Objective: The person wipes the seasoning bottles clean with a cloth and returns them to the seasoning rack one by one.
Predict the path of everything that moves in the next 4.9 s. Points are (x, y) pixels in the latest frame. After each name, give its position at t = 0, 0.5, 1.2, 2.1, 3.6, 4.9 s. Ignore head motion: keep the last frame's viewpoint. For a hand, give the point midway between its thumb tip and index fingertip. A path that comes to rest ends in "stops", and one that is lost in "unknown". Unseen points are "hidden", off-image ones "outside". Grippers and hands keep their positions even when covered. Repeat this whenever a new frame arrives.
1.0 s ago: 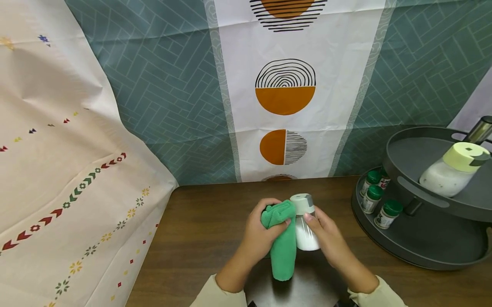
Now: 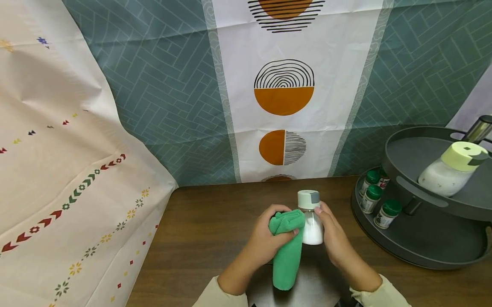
green cloth: (288, 248) (275, 236) (286, 248) (287, 248) (286, 246) (279, 240)
glass salt bottle with pale mint cap: (311, 219) (299, 225) (310, 220) (313, 222) (311, 223) (302, 223)
left hand: (294, 222) (277, 208) (292, 222) (292, 221) (291, 220) (281, 211)
right hand: (309, 204) (296, 214) (310, 204) (308, 208) (310, 204) (301, 210)

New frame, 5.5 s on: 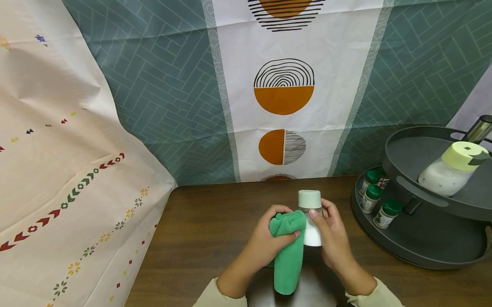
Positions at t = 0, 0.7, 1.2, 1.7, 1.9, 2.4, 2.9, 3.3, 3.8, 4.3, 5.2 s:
green cloth: (289, 251) (273, 234) (286, 255) (274, 236) (273, 234) (290, 259) (294, 250) (292, 247) (286, 241) (293, 254) (289, 248)
glass salt bottle with pale mint cap: (311, 219) (297, 228) (311, 220) (298, 226) (299, 231) (314, 216) (325, 204) (320, 207) (320, 209) (325, 205) (323, 206)
left hand: (294, 223) (273, 205) (295, 229) (275, 208) (273, 208) (301, 236) (296, 225) (291, 219) (282, 212) (298, 226) (291, 221)
right hand: (310, 205) (297, 212) (309, 206) (296, 213) (294, 218) (312, 201) (326, 197) (317, 199) (319, 202) (325, 200) (323, 201)

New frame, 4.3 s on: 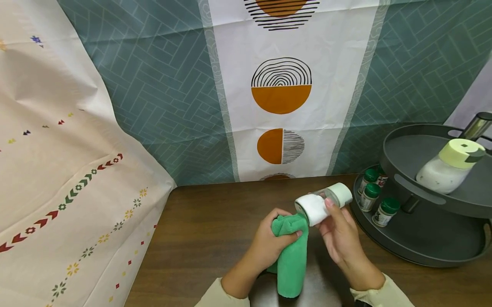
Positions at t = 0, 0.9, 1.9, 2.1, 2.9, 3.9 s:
green cloth: (291, 253) (288, 247) (286, 243) (289, 250) (284, 241) (286, 245)
left hand: (296, 225) (289, 220) (285, 216) (291, 222) (281, 213) (285, 217)

